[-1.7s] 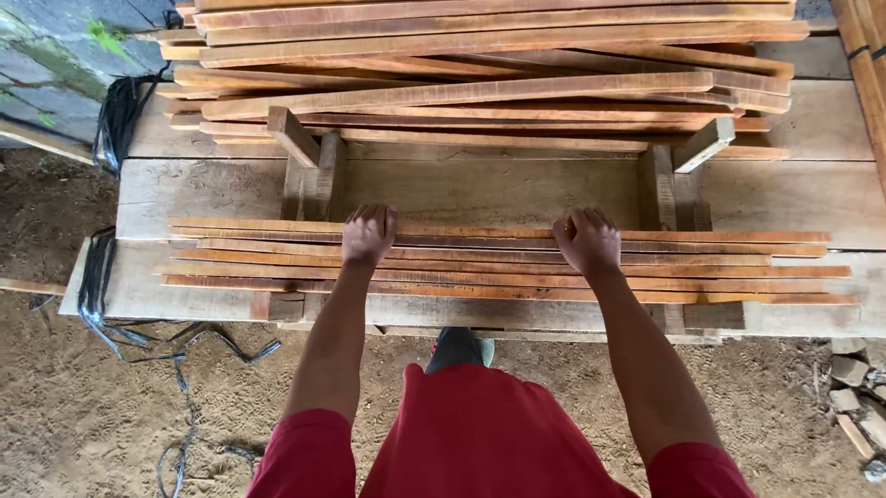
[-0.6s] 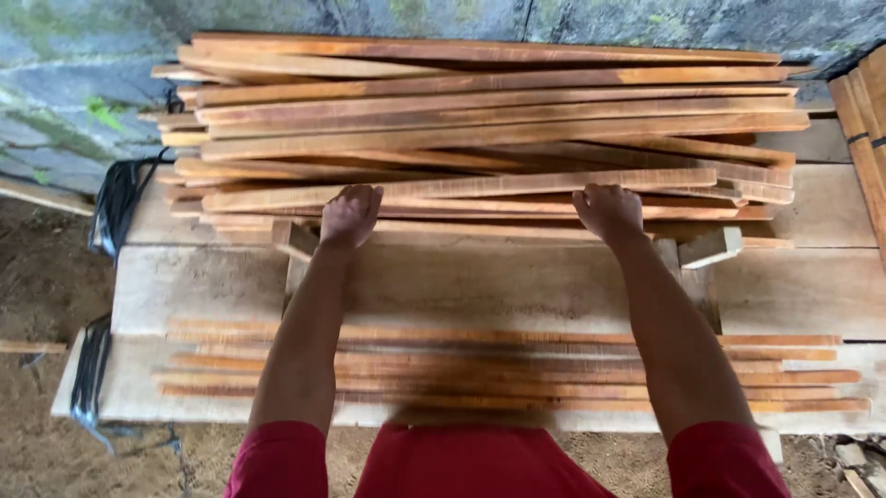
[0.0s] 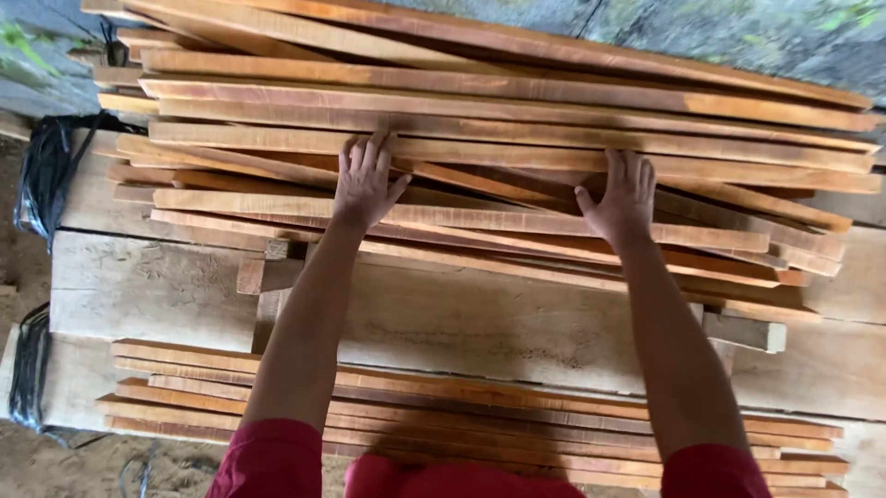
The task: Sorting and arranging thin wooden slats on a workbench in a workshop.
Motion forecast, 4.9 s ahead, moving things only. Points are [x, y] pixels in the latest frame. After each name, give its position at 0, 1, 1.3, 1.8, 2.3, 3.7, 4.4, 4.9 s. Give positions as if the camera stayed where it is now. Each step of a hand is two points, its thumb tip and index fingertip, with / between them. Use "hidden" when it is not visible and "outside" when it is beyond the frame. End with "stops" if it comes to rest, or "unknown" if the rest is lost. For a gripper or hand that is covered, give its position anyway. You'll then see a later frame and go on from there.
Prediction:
long brown wooden slat: [512, 155] [480, 262] [478, 327] [498, 311] [496, 307] [487, 356] [493, 358] [491, 368]
left hand: [410, 177]/[392, 134] [366, 282]/[322, 252] [362, 341]/[330, 318] [392, 317]/[369, 289] [386, 302]/[369, 284] [393, 353]/[378, 340] [387, 359]/[378, 351] [390, 394]/[377, 364]
right hand: [583, 189]/[609, 149] [601, 280]/[638, 260] [590, 343]/[618, 331] [560, 327]/[582, 311] [563, 314]/[574, 299] [548, 374]/[570, 364] [551, 392]/[569, 379] [561, 405]/[567, 390]

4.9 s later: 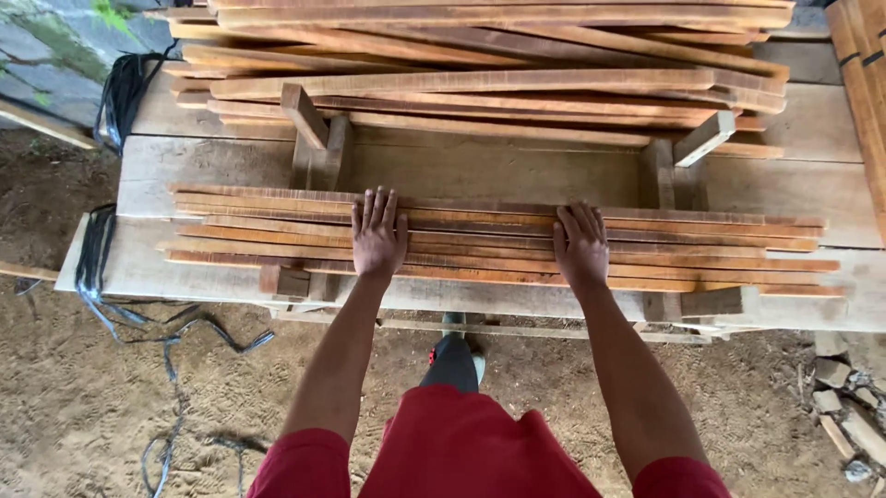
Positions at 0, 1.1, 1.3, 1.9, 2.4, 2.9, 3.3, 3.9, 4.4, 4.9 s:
left hand: [404, 215]/[393, 190] [401, 218]/[393, 194] [400, 218]/[392, 193] [400, 218]/[392, 192] [401, 217]/[393, 190] [404, 215]/[394, 191] [403, 180]/[395, 189] [405, 51]/[394, 58] outside outside
right hand: [556, 221]/[559, 206] [531, 244]/[556, 220] [530, 246]/[554, 220] [541, 234]/[537, 225] [527, 243]/[537, 230] [539, 230]/[557, 209] [573, 185]/[577, 198] [600, 66]/[605, 63] outside outside

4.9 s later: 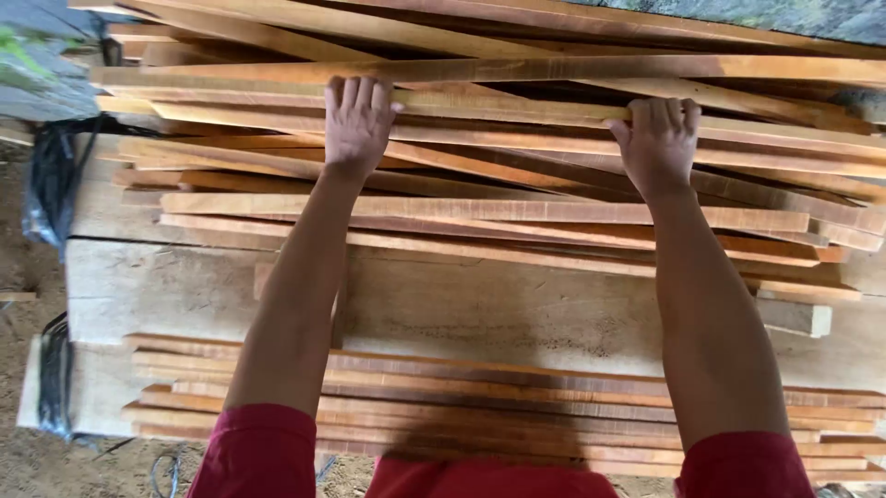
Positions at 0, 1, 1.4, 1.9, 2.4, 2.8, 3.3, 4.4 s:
pale-sided wooden slat: [509, 108] [522, 361] [513, 318] [514, 333] [512, 344] [509, 366] [519, 399] [518, 403]
orange slat with dark patch: [512, 68] [533, 102] stops
left hand: [394, 105]/[381, 82] [407, 348]/[379, 325] [430, 309]/[413, 283] [424, 318]/[409, 303] [423, 337]/[409, 318] [419, 339]/[411, 335] [421, 391]/[407, 366] [424, 390]/[412, 372]
right hand: [607, 113]/[636, 114] [605, 352]/[653, 331] [586, 320]/[612, 296] [602, 325]/[612, 306] [598, 330]/[615, 324] [612, 339]/[617, 350] [603, 389]/[621, 383] [565, 442]/[597, 413]

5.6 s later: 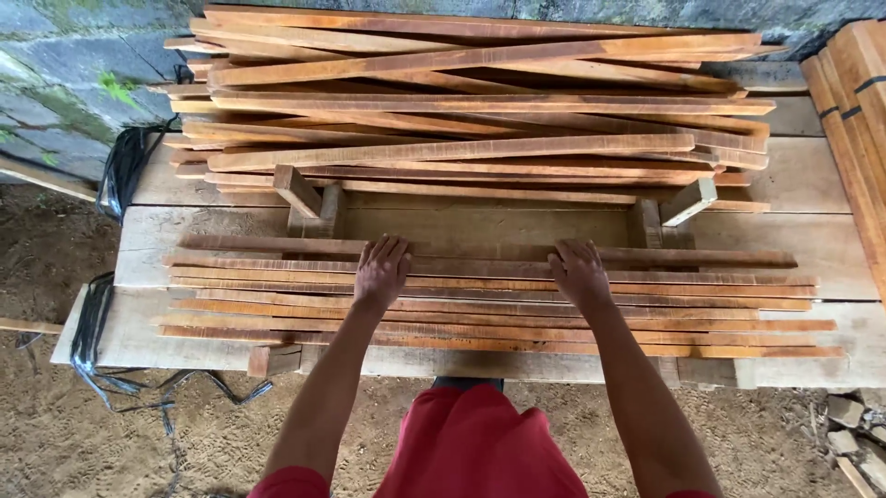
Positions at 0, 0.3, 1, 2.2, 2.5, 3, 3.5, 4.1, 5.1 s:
long brown wooden slat: [491, 268] [491, 268] [491, 268] [491, 268] [491, 268] [491, 262] [492, 249] [488, 240] [491, 234]
pale-sided wooden slat: [487, 252] [486, 246] [497, 234] [485, 222] stops
left hand: [409, 253]/[407, 237] [407, 246]/[409, 237] [407, 237]/[406, 227] [397, 246]/[392, 232] [400, 248]/[395, 242] [417, 265]/[413, 255] [397, 249]/[399, 240] [407, 259]/[400, 273] [403, 259]/[399, 245]
right hand: [551, 255]/[555, 242] [550, 252]/[548, 239] [547, 238]/[554, 233] [560, 249]/[565, 236] [540, 268]/[547, 257] [529, 276]/[543, 252] [546, 254]/[558, 247] [548, 260]/[556, 267] [545, 262]/[556, 259]

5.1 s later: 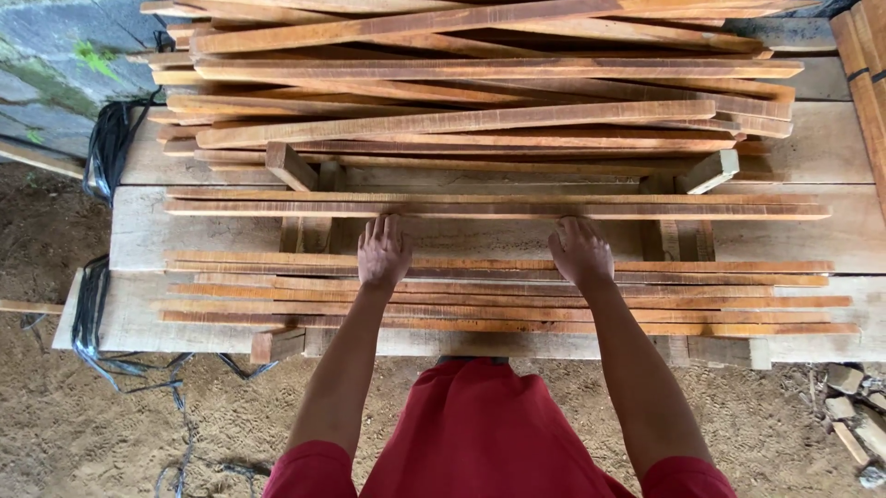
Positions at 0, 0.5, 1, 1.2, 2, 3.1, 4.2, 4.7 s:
orange wooden slat: [496, 264] [493, 258] [492, 253] [490, 252] [489, 227] stops
dark-edged wooden slat: [496, 275] [496, 275] [496, 275] [496, 275] [496, 275] [496, 275] [496, 265] [493, 254]
left hand: [404, 238]/[399, 223] [428, 253]/[424, 242] [424, 247]/[419, 244] [423, 248]/[419, 242] [417, 241]/[413, 226] [409, 249]/[404, 235] [427, 263]/[424, 253] [416, 255]/[420, 248]
right hand: [552, 238]/[563, 234] [529, 258]/[542, 265] [529, 259]/[541, 243] [527, 263]/[540, 242] [543, 238]/[545, 226] [546, 251]/[552, 238] [520, 279]/[533, 252] [530, 255]/[542, 245]

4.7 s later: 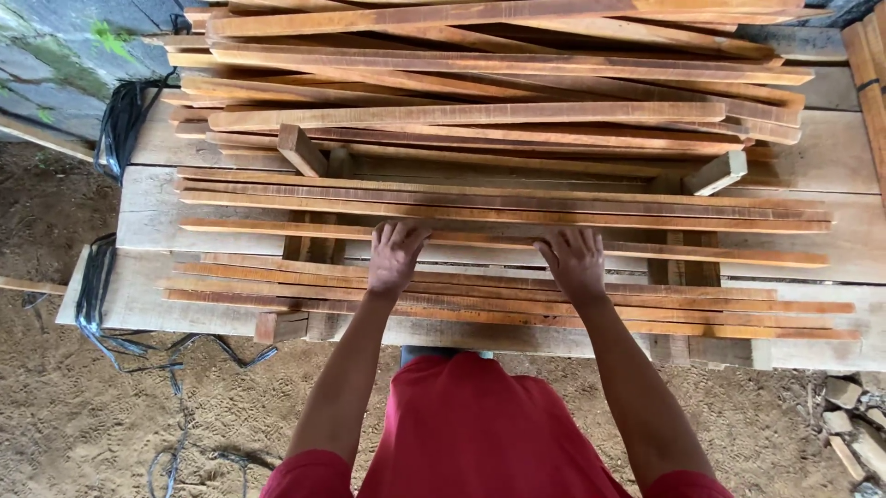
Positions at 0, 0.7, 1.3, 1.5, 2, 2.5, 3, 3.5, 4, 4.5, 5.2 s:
dark-edged wooden slat: [501, 241] [504, 221] stops
shorter wooden slat: [489, 281] [489, 281] [489, 281] [489, 281] [490, 271] [495, 262] [489, 243] [493, 232] [493, 238] [491, 229] [480, 187]
left hand: [424, 239]/[429, 232] [422, 238]/[416, 246] [420, 233]/[414, 230] [420, 238]/[420, 242] [437, 262]/[433, 253] [434, 257]/[429, 250] [426, 252]/[425, 240] [418, 257]/[414, 263] [416, 244]/[414, 244] [398, 236]/[394, 220] [398, 194]/[397, 175]
right hand: [537, 244]/[550, 235] [539, 246]/[545, 244] [547, 242]/[549, 237] [542, 252]/[551, 264] [522, 276]/[537, 273] [526, 278]/[536, 254] [532, 254]/[540, 244] [534, 264]/[545, 265] [546, 252]/[552, 250] [556, 245]/[569, 230] [559, 203]/[567, 185]

